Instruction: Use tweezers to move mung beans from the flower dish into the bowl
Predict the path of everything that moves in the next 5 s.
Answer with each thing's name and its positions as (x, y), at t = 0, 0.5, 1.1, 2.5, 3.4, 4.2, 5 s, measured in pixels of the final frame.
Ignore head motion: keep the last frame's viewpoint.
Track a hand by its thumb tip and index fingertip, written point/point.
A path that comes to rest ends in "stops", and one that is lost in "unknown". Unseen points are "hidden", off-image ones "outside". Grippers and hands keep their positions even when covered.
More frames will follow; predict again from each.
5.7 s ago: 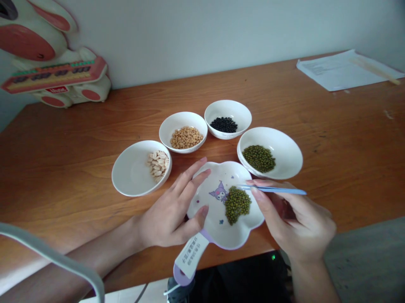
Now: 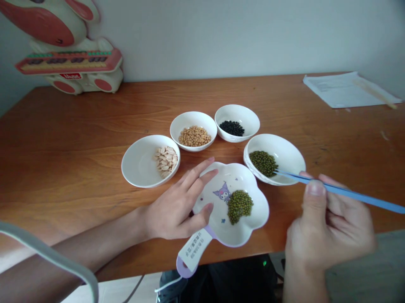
blue tweezers: (340, 191) (275, 193) (289, 197) (273, 188) (341, 185) (274, 191) (331, 195)
right hand: (303, 185)/(322, 175) (256, 196)/(256, 187) (263, 193)/(265, 187) (258, 191)/(257, 182) (305, 180)/(319, 173) (257, 193)/(258, 186) (297, 185)/(307, 179)

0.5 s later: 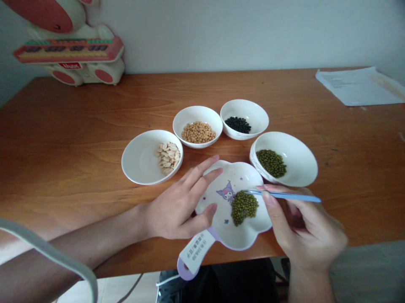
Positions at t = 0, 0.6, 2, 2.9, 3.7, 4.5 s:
blue tweezers: (283, 195) (300, 201) (282, 190) (360, 190) (283, 193) (347, 200)
right hand: (262, 197)/(263, 188) (269, 195)/(273, 189) (264, 192)/(265, 183) (318, 183)/(335, 175) (263, 194)/(265, 187) (307, 188)/(319, 182)

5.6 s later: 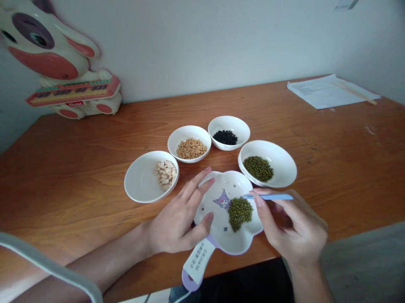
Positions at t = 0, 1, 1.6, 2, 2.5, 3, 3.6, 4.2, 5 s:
blue tweezers: (268, 197) (266, 197) (331, 198) (279, 199) (269, 198) (283, 200) (278, 200) (264, 196) (263, 196)
right hand: (255, 200)/(253, 197) (255, 199)/(252, 194) (295, 191)/(304, 182) (263, 201)/(264, 194) (256, 200)/(254, 199) (262, 199)/(262, 195) (262, 201)/(261, 196) (253, 200)/(250, 197) (253, 201)/(249, 197)

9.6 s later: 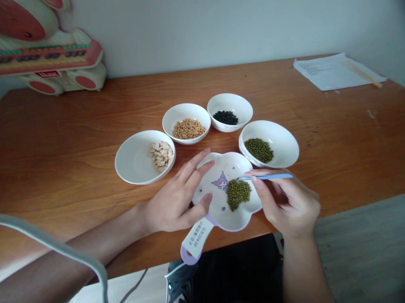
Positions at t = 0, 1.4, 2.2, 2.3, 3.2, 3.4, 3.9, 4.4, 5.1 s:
blue tweezers: (265, 177) (300, 182) (268, 176) (271, 177) (269, 178) (268, 179) (334, 184) (272, 179) (270, 179)
right hand: (252, 181)/(249, 176) (276, 176)/(283, 168) (256, 181)/(251, 175) (258, 181)/(253, 176) (255, 182)/(252, 178) (254, 182)/(251, 177) (298, 175)/(306, 165) (257, 182)/(255, 178) (256, 183)/(253, 178)

